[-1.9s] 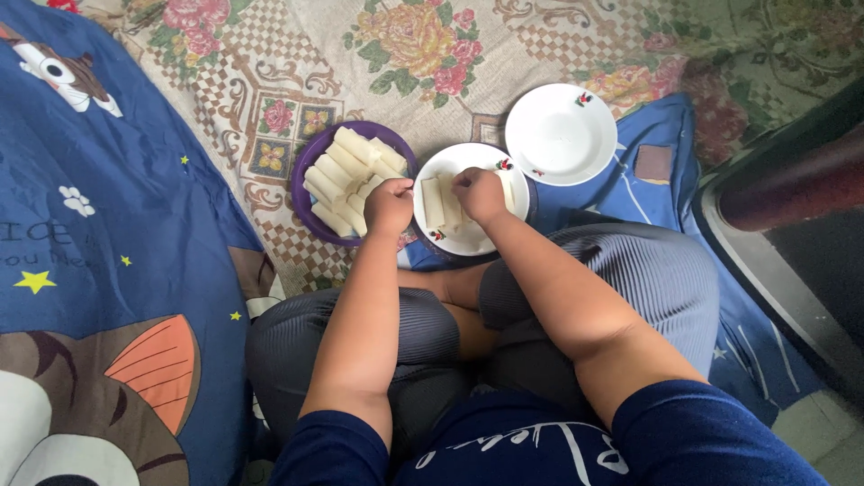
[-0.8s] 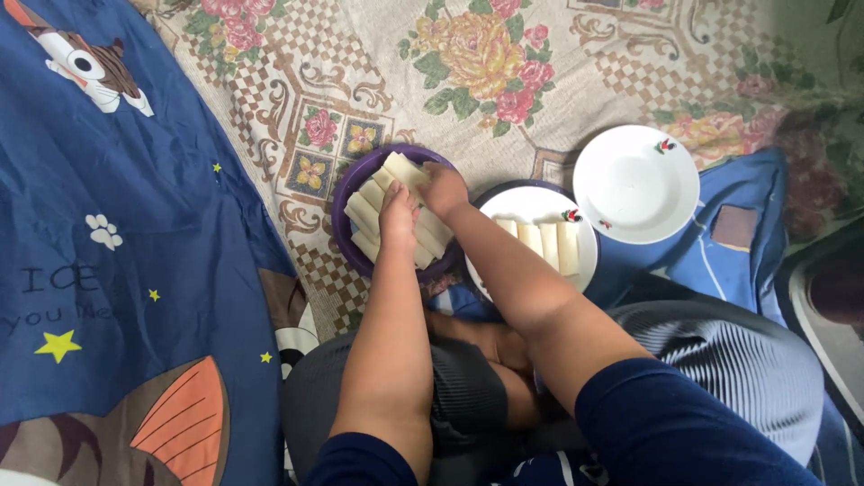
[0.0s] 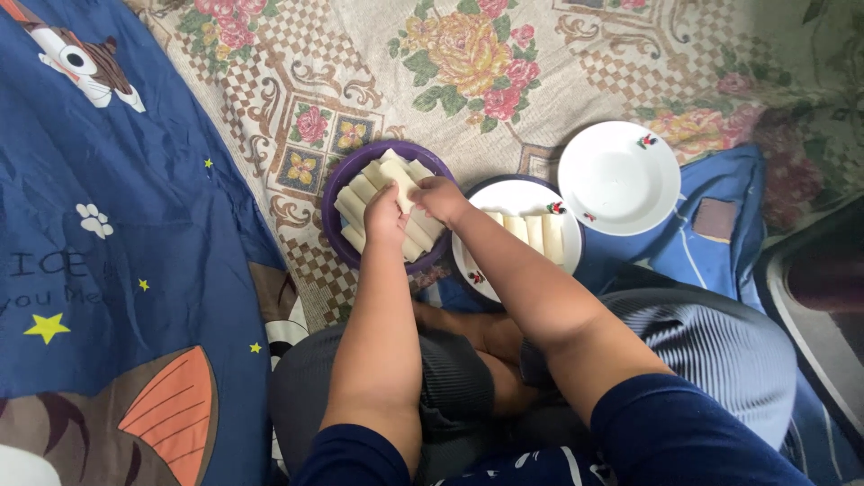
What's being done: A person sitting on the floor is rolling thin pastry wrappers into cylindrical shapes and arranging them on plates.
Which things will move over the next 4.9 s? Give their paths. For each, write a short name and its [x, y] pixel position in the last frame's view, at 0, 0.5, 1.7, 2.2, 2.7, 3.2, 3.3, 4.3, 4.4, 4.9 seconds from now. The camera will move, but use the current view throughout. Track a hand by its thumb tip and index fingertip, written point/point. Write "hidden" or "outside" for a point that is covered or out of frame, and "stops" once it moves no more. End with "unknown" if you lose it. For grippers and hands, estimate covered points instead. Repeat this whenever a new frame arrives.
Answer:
pale rolled pastry wrapper: [400, 184] [473, 211] [515, 222] [509, 221] [499, 222] [491, 223] stops
left hand: [391, 182]/[388, 180] [475, 207]/[464, 192] [490, 214]/[485, 200] [497, 214]/[493, 204] [498, 219]/[488, 207] [497, 219]/[483, 210] [497, 219]/[480, 212] [488, 230]/[484, 216] [494, 235]/[490, 220] [500, 240]/[495, 222]
right hand: [411, 195]/[412, 192] [475, 201]/[474, 190] [497, 221]/[501, 201] [493, 220]/[497, 204] [490, 222]/[502, 206] [489, 234]/[491, 216] [492, 235]/[492, 217] [525, 233]/[529, 215] [521, 234]/[525, 216] [525, 230]/[521, 220]

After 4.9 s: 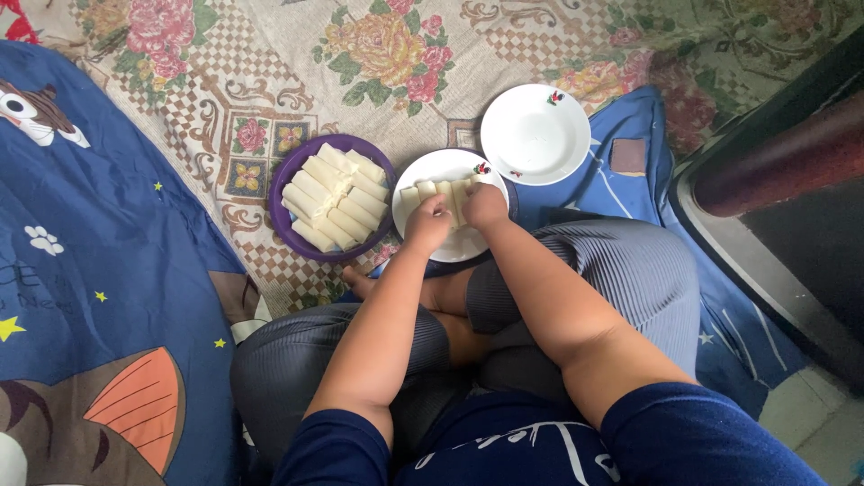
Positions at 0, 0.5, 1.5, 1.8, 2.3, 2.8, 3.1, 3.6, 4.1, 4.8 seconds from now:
pale rolled pastry wrapper: [302, 201] [302, 201] [302, 201] [302, 201] [291, 203] [315, 169] [392, 179] [485, 179] [485, 191] [483, 193]
left hand: [447, 213]/[442, 198] [437, 207]/[433, 194] [300, 201]/[303, 203] [307, 204]/[310, 207] [308, 200]/[301, 214] [326, 172]/[316, 172] [406, 181]/[386, 172] [432, 192]/[409, 182] [414, 199]/[401, 192] [412, 201]/[399, 196]
right hand: [471, 201]/[468, 194] [469, 198]/[470, 188] [367, 201]/[369, 200] [327, 211]/[328, 204] [320, 224]/[313, 211] [328, 175]/[335, 163] [401, 179]/[404, 158] [487, 174]/[493, 160] [486, 191]/[489, 176] [484, 194]/[490, 181]

